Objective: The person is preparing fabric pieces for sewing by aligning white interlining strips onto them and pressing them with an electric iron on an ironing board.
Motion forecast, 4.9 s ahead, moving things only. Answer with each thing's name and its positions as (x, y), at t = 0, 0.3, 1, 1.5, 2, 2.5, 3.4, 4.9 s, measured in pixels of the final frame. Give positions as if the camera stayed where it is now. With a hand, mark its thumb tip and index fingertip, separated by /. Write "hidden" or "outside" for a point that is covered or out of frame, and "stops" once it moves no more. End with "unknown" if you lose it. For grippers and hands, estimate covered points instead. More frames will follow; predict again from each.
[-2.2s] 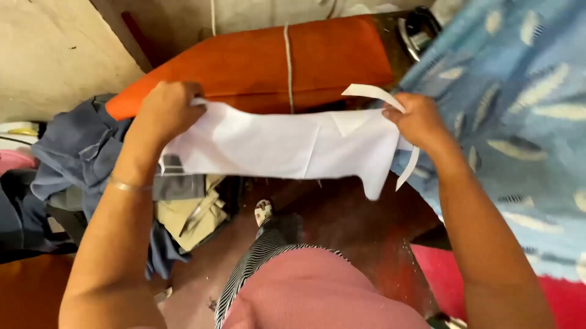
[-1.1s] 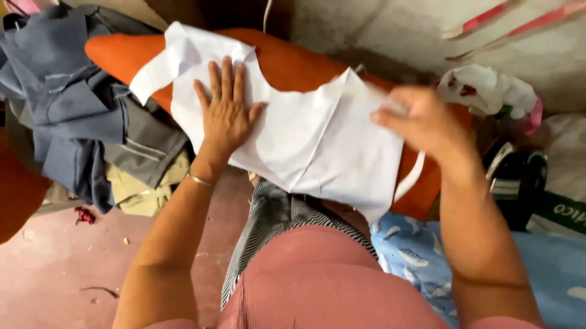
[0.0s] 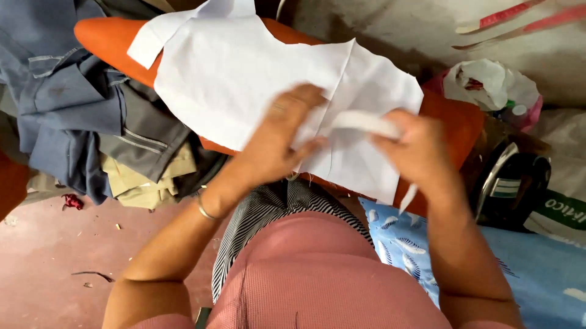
white fabric piece: (284, 96) (288, 92) (287, 95) (276, 93) (280, 92) (303, 96) (293, 107) (295, 106)
white interlining strip: (389, 130) (319, 128) (297, 124) (293, 124) (292, 124) (290, 122) (286, 122) (285, 123)
braided iron power cord with plug: hidden hidden hidden (384, 71) (421, 80) (483, 173) (503, 200) (491, 10)
left hand: (327, 138)/(326, 101) (286, 126)/(294, 118) (269, 131)/(275, 97) (265, 129)/(275, 96) (266, 130)/(275, 98) (265, 129)/(274, 96) (242, 114)/(269, 89) (240, 121)/(241, 104)
right hand: (373, 139)/(376, 129) (348, 145)/(337, 129) (383, 65)/(389, 58) (382, 90)/(379, 83) (401, 97)/(401, 100) (477, 140)/(478, 133) (580, 134)/outside outside

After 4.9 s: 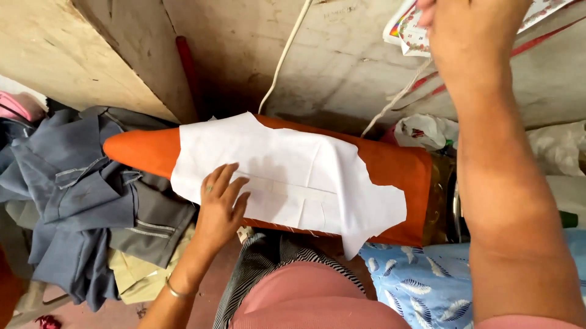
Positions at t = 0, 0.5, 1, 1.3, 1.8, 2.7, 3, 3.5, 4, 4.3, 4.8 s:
white fabric piece: (288, 174) (288, 174) (271, 178) (274, 172) (285, 175) (314, 171) stops
white interlining strip: (282, 189) (282, 189) (282, 189) (282, 189) (282, 189) (285, 179) (280, 179) (285, 195) (292, 176) (292, 169) (296, 163)
braided iron power cord with plug: (401, 94) (388, 97) (375, 99) stops
left hand: (247, 192)/(247, 179) (234, 203)/(233, 193) (181, 195)/(165, 182) (174, 183)/(163, 180) (184, 178)/(177, 182) (238, 180)/(217, 164) (239, 177)/(223, 165) (298, 204)/(302, 191) (282, 152)/(285, 135) (278, 134)/(279, 120) (269, 129)/(269, 113)

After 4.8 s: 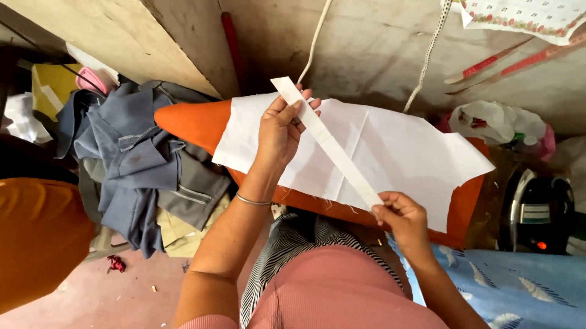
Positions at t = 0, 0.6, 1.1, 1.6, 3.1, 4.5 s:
white interlining strip: (327, 142) (342, 133) (362, 126) (366, 119) (317, 164) (322, 151)
left hand: (299, 103)/(301, 86) (293, 96)/(295, 88) (290, 99)/(291, 94) (291, 98)/(287, 94) (316, 158)/(319, 152) (331, 159)/(319, 129)
right hand: (376, 209)/(378, 199) (410, 186)/(422, 171) (443, 166)/(459, 149) (457, 156)/(474, 140) (539, 180)/(561, 174) (363, 189)/(364, 172)

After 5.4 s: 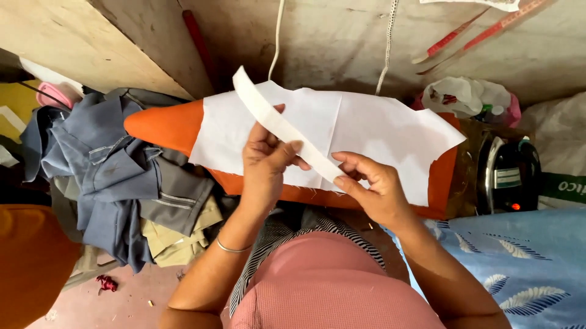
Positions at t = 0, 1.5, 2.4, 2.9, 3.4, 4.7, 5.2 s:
white interlining strip: (286, 133) (281, 134) (289, 140) (281, 141) (274, 143) (285, 188) (272, 195)
left hand: (298, 144)/(283, 109) (282, 139)/(268, 112) (275, 134)/(261, 111) (275, 141)/(260, 117) (275, 146)/(260, 120) (298, 195)/(288, 186) (296, 203)/(289, 200)
right hand: (336, 179)/(334, 157) (323, 183)/(318, 157) (340, 178)/(334, 158) (314, 169)/(304, 144) (295, 163)/(283, 131) (319, 207)/(311, 195) (431, 26)/(438, 25)

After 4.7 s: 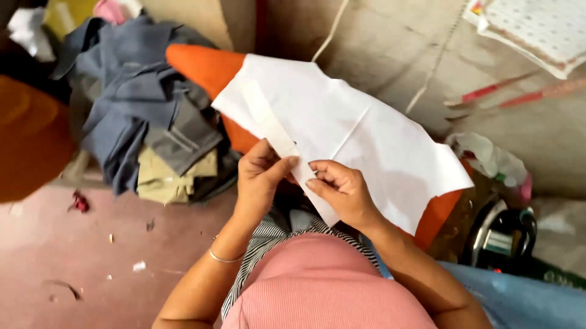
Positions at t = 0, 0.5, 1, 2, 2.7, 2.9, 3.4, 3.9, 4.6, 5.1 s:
white interlining strip: (287, 151) (272, 151) (202, 209) outside outside outside outside outside outside outside
left hand: (297, 159)/(290, 147) (291, 168)/(286, 163) (218, 212)/(209, 208) outside outside outside outside outside outside outside
right hand: (310, 183)/(307, 169) (477, 45)/(483, 49) outside/(447, 6) outside outside outside outside outside outside outside

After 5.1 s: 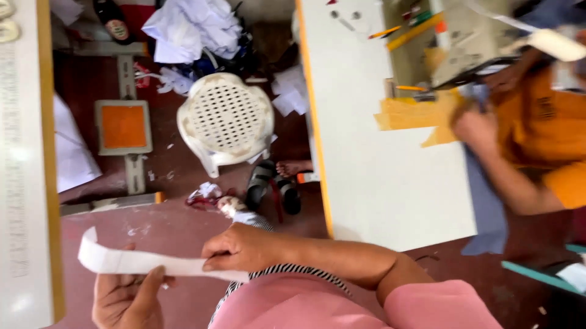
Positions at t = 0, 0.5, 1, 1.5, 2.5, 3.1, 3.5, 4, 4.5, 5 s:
white interlining strip: (156, 265) (120, 193) (141, 138) (354, 185) (447, 190) (466, 198) (475, 196) (475, 198) (468, 203) (454, 181)
left hand: (159, 266)/(131, 248) (118, 196)/(93, 184) (148, 148)/(140, 118) (358, 181)/(357, 166) (452, 183)/(449, 178) (465, 194)/(457, 191) (478, 193)/(471, 191) (485, 192)/(478, 189) (480, 198)/(473, 195) (460, 178)/(455, 171)
right hand: (206, 267)/(208, 266) (164, 205)/(176, 206) (166, 170)/(159, 141) (422, 219)/(424, 222) (477, 202)/(474, 208) (492, 203)/(492, 215) (493, 198)/(495, 211) (490, 200)/(489, 210) (486, 205)/(486, 214) (478, 188)/(480, 200)

